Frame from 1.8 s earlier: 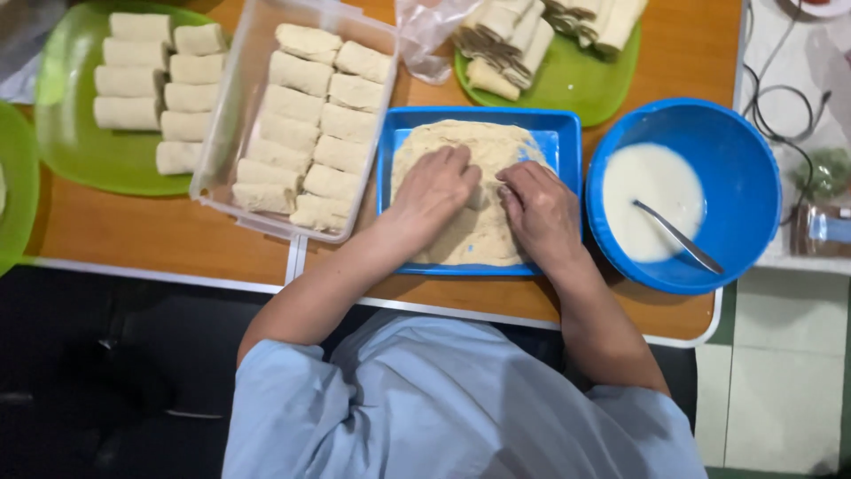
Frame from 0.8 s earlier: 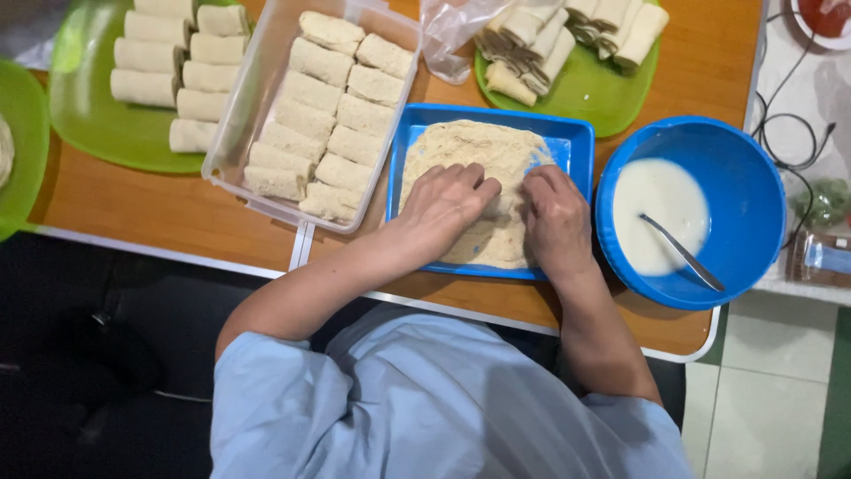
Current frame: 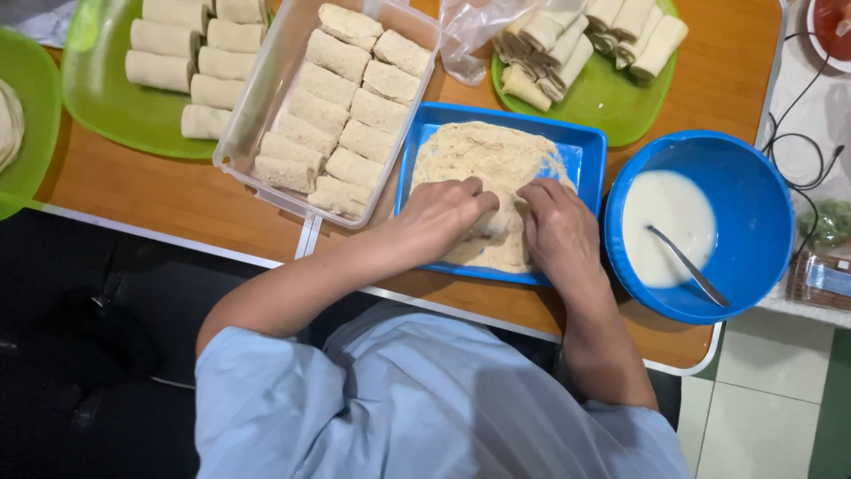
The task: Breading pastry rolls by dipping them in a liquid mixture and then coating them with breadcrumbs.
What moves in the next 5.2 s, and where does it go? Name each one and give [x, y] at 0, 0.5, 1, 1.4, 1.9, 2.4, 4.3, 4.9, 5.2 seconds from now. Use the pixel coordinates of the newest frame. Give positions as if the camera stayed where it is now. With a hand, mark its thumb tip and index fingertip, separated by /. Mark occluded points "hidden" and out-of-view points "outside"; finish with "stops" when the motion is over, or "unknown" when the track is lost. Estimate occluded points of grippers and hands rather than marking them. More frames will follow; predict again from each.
breadcrumb-coated pastry roll: [488, 222] [411, 68] [403, 49] [404, 45] stops
pale folded pastry roll: [548, 27] [548, 27] [548, 27] [548, 27] [548, 27] [548, 27] [548, 27] [567, 9] [576, 3]
clear plastic bag: [476, 35] [476, 35] [476, 35] [476, 35] [476, 35] outside outside outside outside
left hand: [476, 230]/[489, 208] [402, 96]/[411, 47] [392, 58]/[401, 25] [399, 56]/[385, 21] [403, 43]/[388, 5] [530, 33]/[536, 25] [547, 8]/outside [537, 9]/[534, 12] [543, 4]/outside
right hand: [526, 207]/[521, 195] [521, 211]/[523, 202] [518, 213]/[521, 204] [516, 214]/[519, 205] [520, 217]/[515, 210] [518, 226]/[515, 221] [515, 229]/[513, 227] [511, 234]/[512, 232] [509, 233]/[510, 232]

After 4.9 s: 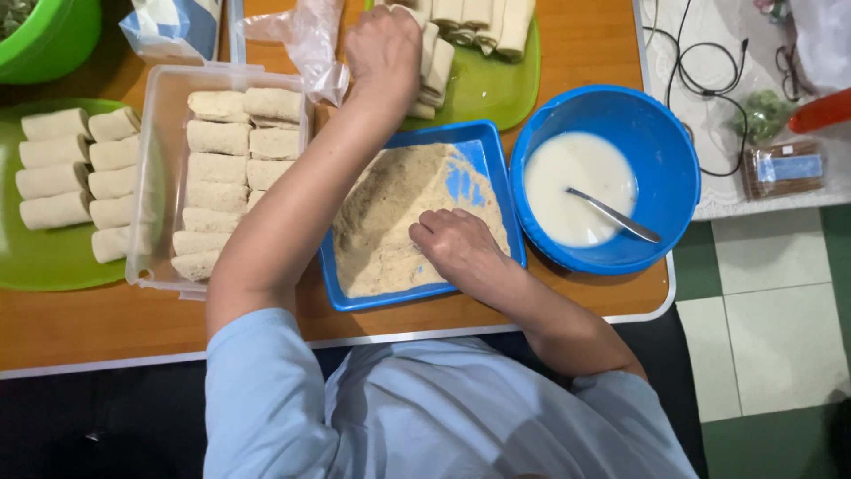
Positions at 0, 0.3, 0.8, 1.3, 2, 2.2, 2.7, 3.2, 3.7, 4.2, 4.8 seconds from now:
pale folded pastry roll: [416, 19] [423, 11] [434, 18] [501, 54] [598, 170] [610, 181] [615, 193] [608, 207] [561, 217] stops
left hand: [392, 27]/[392, 29] [397, 20]/[395, 13] [426, 42]/outside [499, 85]/[501, 49] [580, 195]/[600, 154] [588, 197]/[615, 166] [592, 211]/[622, 180] [591, 232]/[610, 187] [550, 244]/[568, 194] [542, 242]/[560, 199] [539, 240]/[549, 194]
right hand: [428, 245]/[427, 243] [426, 245]/[426, 243] [425, 245]/[426, 243] [431, 247]/[423, 240] [432, 245]/[413, 233] [444, 244]/[429, 222] [445, 247]/[430, 222] [417, 260]/[425, 245] [424, 238]/[427, 229] [427, 245]/[430, 234] [423, 251]/[427, 234]

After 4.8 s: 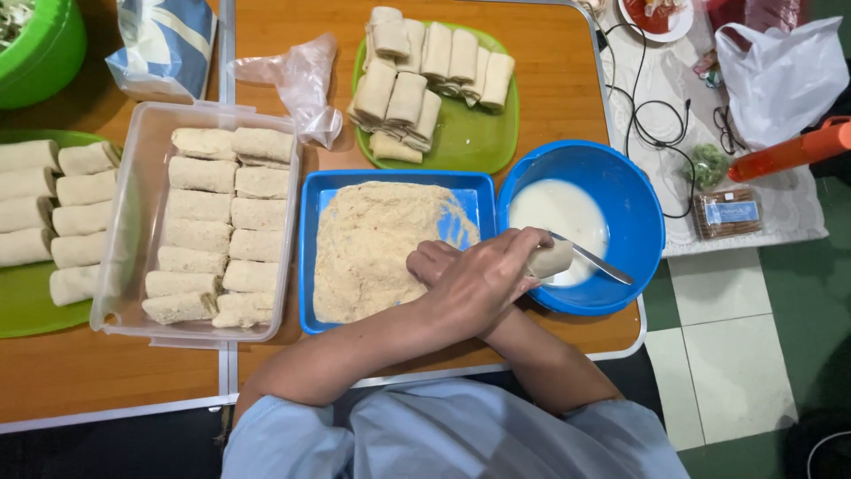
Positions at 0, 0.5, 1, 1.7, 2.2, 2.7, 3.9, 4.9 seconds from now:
pale folded pastry roll: [548, 258] [545, 258] [541, 246] [510, 221] [531, 254] [575, 212] [557, 221] [557, 221]
metal fork: [592, 258] [592, 258] [592, 258] [592, 258] [592, 258] [592, 258] [592, 258] [612, 258]
left hand: [533, 280]/[544, 239] [534, 283]/[540, 240] [522, 269]/[532, 235] [485, 251]/[499, 214] [506, 260]/[527, 223] [501, 262]/[520, 226] [524, 286]/[528, 274] [523, 279]/[537, 255]
right hand: [416, 290]/[421, 272] [416, 283]/[422, 271] [420, 272]/[434, 272] [451, 294]/[450, 279] [523, 272]/[532, 229] [586, 230]/[599, 207] [585, 245]/[594, 224] [646, 276]/[634, 267]

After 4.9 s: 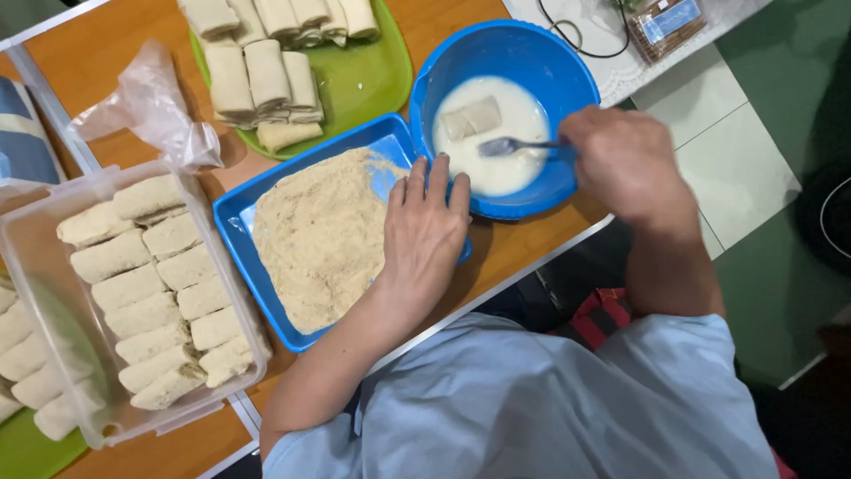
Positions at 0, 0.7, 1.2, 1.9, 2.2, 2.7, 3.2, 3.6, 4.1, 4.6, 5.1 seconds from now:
pale folded pastry roll: [472, 118] [462, 118] [459, 127] [462, 160] [455, 138] [464, 116] [469, 110] [465, 123] [455, 148] [447, 162] [450, 156]
metal fork: [532, 144] [517, 87] [511, 120] [515, 168] [504, 140] [530, 92] [534, 90] [536, 103] [514, 127] [532, 122] [507, 151]
right hand: [581, 144]/[566, 140] [554, 86]/[554, 89] [544, 114]/[542, 115] [566, 163]/[565, 156] [546, 132]/[550, 130] [576, 94]/[575, 101] [571, 80]/[566, 89] [561, 100]/[569, 102] [543, 125]/[549, 121] [563, 123]/[573, 127] [537, 146]/[536, 142]

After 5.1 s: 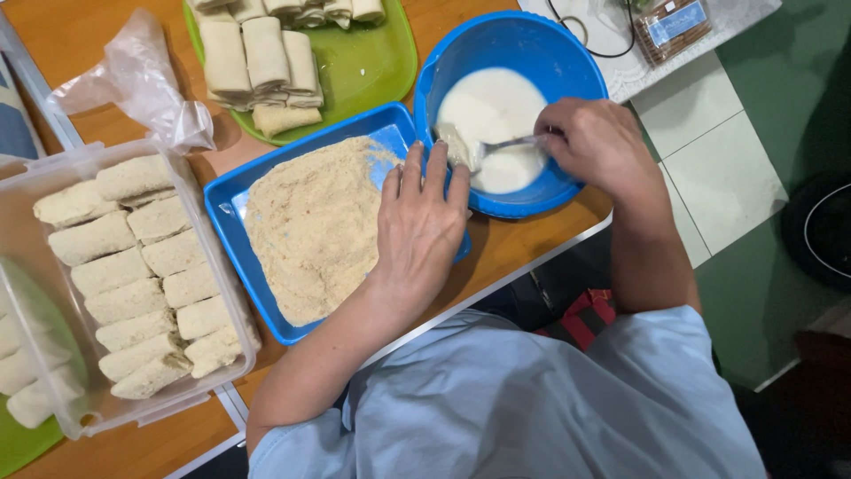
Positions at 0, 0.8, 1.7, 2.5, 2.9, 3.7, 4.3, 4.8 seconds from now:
pale folded pastry roll: [460, 146] [462, 136] [452, 127] [468, 154] [493, 165] [493, 165] [483, 152] [480, 159]
metal fork: [520, 141] [534, 130] [509, 129] [518, 148] [522, 134] [547, 103] [532, 139] [529, 145]
left hand: [451, 196]/[456, 165] [456, 202]/[455, 164] [453, 201]/[449, 163] [449, 199]/[438, 149] [438, 170]/[447, 131] [448, 130]/[448, 116] [440, 102]/[445, 96] [454, 111]/[462, 105]
right hand: [547, 136]/[547, 133] [567, 115]/[563, 114] [534, 125]/[541, 128] [538, 149]/[541, 145] [549, 134]/[553, 137] [591, 103]/[588, 110] [552, 136]/[553, 135] [550, 145]/[556, 145]

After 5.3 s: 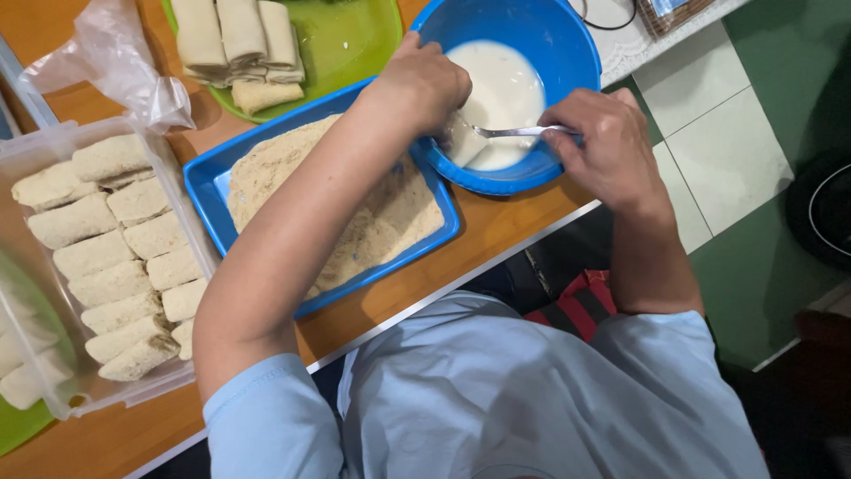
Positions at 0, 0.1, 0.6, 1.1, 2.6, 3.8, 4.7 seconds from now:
pale folded pastry roll: [460, 140] [460, 139] [469, 146] [477, 99] hidden [291, 196] [288, 203]
metal fork: [523, 132] [524, 131] [527, 131] [541, 95] [521, 97] [501, 113] [501, 113]
left hand: [439, 141]/[443, 109] [439, 139]/[443, 111] [465, 115]/[471, 110] [477, 71]/[484, 64] [495, 60]/[490, 61] [376, 151]/[349, 128] [284, 201]/[239, 166]
right hand: [545, 130]/[545, 125] [549, 130]/[548, 126] [551, 133]/[551, 127] [580, 101]/[581, 103] [528, 99]/[528, 98] [427, 220]/[408, 201] [294, 175]/[275, 135]

